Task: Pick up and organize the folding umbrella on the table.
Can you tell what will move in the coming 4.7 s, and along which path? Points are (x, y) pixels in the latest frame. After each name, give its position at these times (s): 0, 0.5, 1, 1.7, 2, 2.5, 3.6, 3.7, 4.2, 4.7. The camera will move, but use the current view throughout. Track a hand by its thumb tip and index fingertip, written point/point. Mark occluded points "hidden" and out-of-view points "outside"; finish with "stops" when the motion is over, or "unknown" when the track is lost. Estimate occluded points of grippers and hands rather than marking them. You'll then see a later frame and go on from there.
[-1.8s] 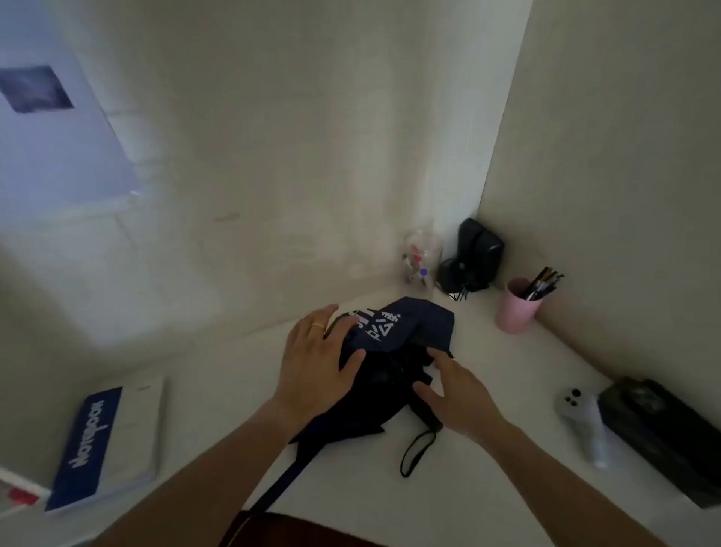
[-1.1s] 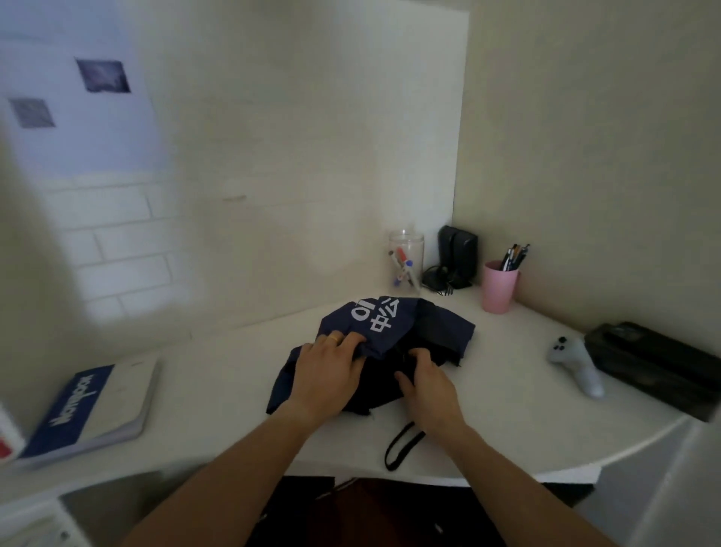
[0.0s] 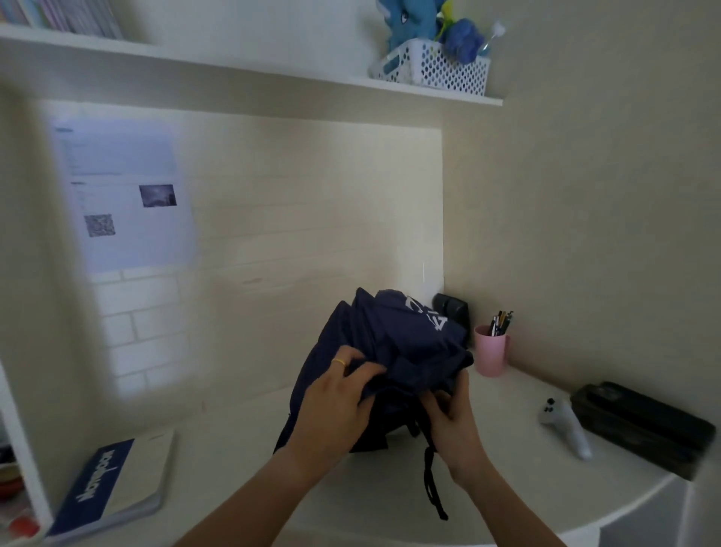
navy folding umbrella: (381, 361) (381, 331) (371, 314) (338, 313) (316, 312) (320, 339) (322, 340) (327, 333) (355, 311) (366, 311)
left hand: (376, 390)/(382, 369) (392, 321)/(333, 309) (340, 293)/(327, 288) (336, 295)/(323, 286) (327, 291)/(313, 277) (354, 330)/(343, 309) (333, 303)/(325, 290) (347, 307)/(338, 291) (345, 313)/(341, 292) (382, 353)/(363, 329)
right hand: (421, 390)/(438, 358) (421, 371)/(418, 339) (409, 362)/(403, 338) (382, 364)/(381, 341) (402, 315)/(388, 284) (332, 309)/(355, 307) (357, 343)/(395, 309) (333, 311)/(388, 292) (361, 272)/(371, 278) (378, 268)/(387, 272)

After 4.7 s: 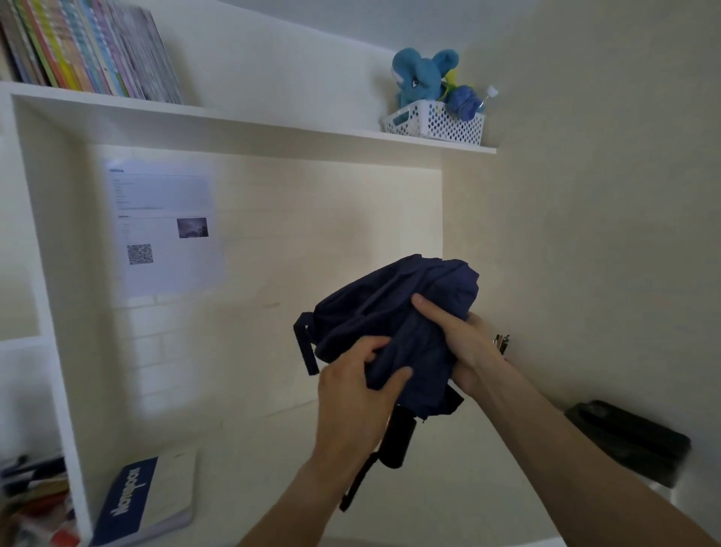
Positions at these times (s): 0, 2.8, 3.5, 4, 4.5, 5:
navy folding umbrella: (406, 336) (421, 358) (446, 353) (466, 351) (457, 366) (418, 324)
left hand: (415, 370)/(400, 350) (437, 345)/(406, 316) (376, 339)/(368, 322) (414, 405)/(403, 378) (331, 278)/(307, 249) (435, 347)/(410, 331)
right hand: (410, 300)/(413, 303) (387, 315)/(400, 289) (458, 281)/(449, 281) (478, 269)/(464, 283) (458, 288)/(455, 294) (469, 242)/(441, 258)

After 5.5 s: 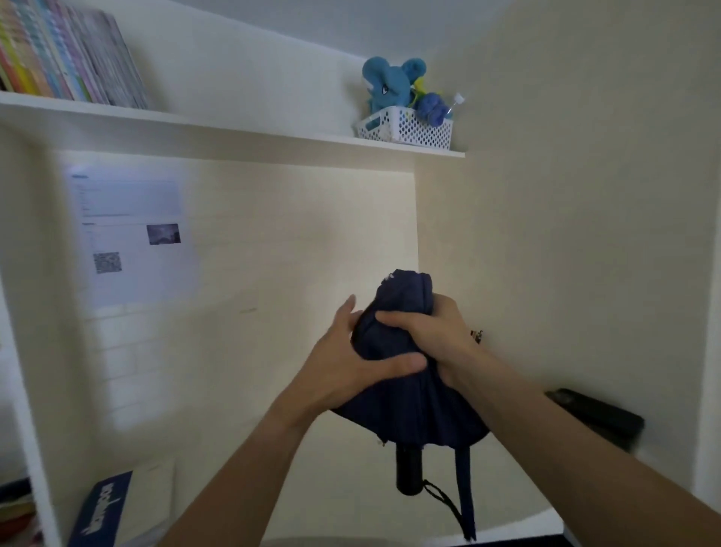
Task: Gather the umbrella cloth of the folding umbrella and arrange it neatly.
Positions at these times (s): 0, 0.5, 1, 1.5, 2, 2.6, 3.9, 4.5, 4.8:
navy folding umbrella: (408, 367) (334, 353) (328, 351) (330, 352) (350, 353) (381, 359) (455, 373) (450, 363) (419, 369)
left hand: (422, 359)/(374, 300) (326, 350)/(316, 341) (320, 351)/(329, 339) (322, 353)/(330, 339) (352, 343)/(352, 340) (346, 388)/(357, 396) (368, 354)/(363, 373) (440, 360)/(435, 346) (441, 354)/(424, 334)
right hand: (377, 314)/(391, 307) (413, 351)/(428, 359) (437, 350)/(404, 347) (457, 338)/(452, 337) (365, 358)/(358, 353) (352, 376)/(364, 328) (480, 343)/(436, 327) (440, 319)/(406, 322) (403, 316)/(390, 306)

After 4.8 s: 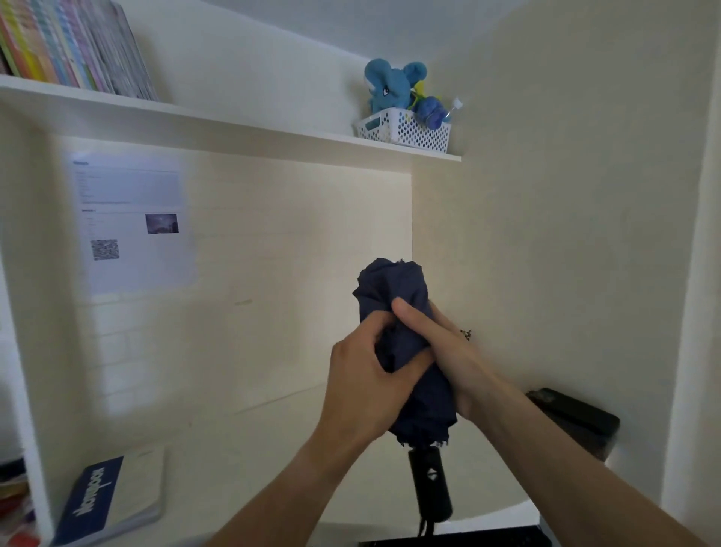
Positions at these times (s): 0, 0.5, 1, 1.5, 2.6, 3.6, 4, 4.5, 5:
navy folding umbrella: (408, 359) (415, 351) (427, 352) (415, 364) (421, 360) (417, 368) (417, 369) (425, 373) (420, 376)
left hand: (429, 346)/(413, 327) (382, 317)/(401, 327) (352, 304)/(371, 336) (364, 327)/(356, 365) (357, 374)/(367, 385) (374, 338)/(348, 369) (404, 337)/(435, 300) (410, 411)/(405, 397) (427, 401)/(410, 365)
right hand: (395, 309)/(383, 300) (407, 295)/(381, 302) (426, 287)/(394, 292) (417, 298)/(389, 310) (435, 297)/(397, 305) (423, 312)/(403, 311) (404, 307)/(396, 312) (408, 313)/(404, 323) (437, 302)/(394, 316)

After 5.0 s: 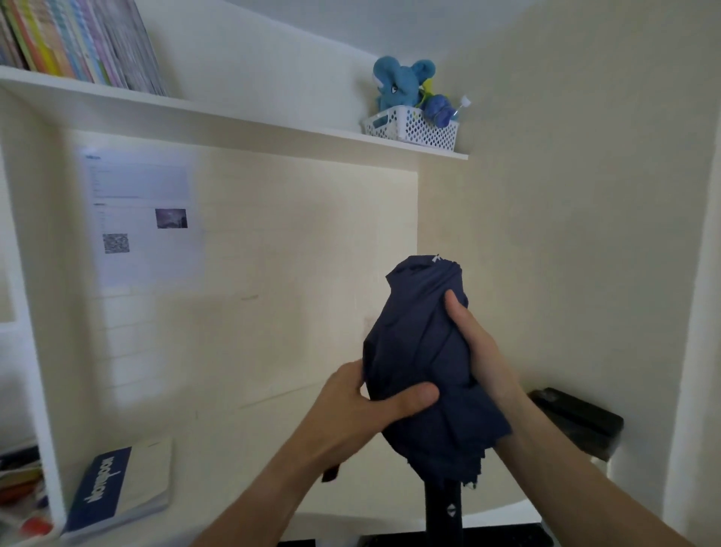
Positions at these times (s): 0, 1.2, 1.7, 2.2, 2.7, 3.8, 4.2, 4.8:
navy folding umbrella: (428, 370) (427, 369) (451, 385) (417, 395) (407, 387) (422, 371) (419, 370) (417, 393)
left hand: (435, 394)/(418, 360) (375, 349)/(377, 362) (400, 419)/(394, 417) (409, 334)/(406, 324) (377, 324)/(390, 334) (390, 391)/(382, 337) (345, 348)/(363, 362) (355, 355)/(360, 377)
right hand: (446, 298)/(403, 311) (421, 316)/(401, 322) (462, 334)/(411, 334) (410, 332)/(394, 336) (400, 325)/(370, 321) (417, 306)/(401, 312) (424, 297)/(411, 304) (416, 327)/(395, 328)

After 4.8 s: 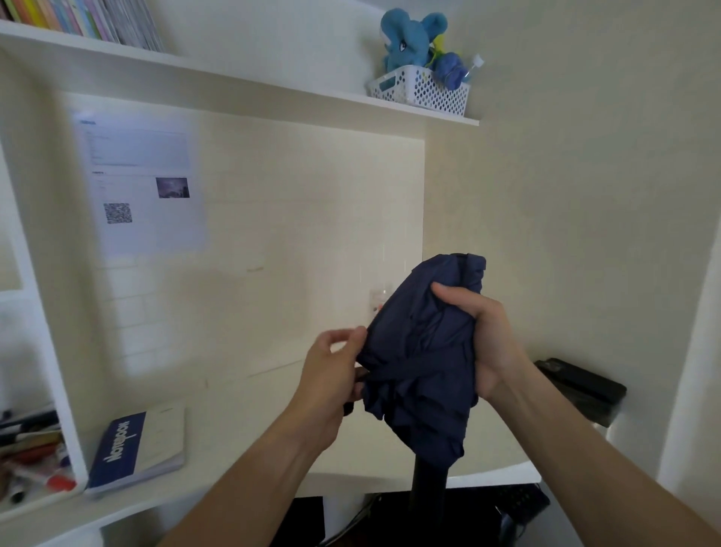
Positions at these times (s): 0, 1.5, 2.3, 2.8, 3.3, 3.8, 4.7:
navy folding umbrella: (428, 359) (414, 351) (395, 368) (406, 353) (400, 361) (401, 358) (400, 367)
left hand: (364, 322)/(369, 344) (393, 346)/(400, 329) (362, 357)/(360, 342) (381, 360)/(390, 326) (370, 323)/(364, 320) (384, 369)/(348, 330) (358, 335)/(351, 364)
right hand: (428, 292)/(406, 295) (394, 305)/(380, 309) (387, 315)/(373, 314) (400, 294)/(381, 303) (391, 297)/(377, 303) (384, 305)/(380, 305) (386, 307)/(377, 313)

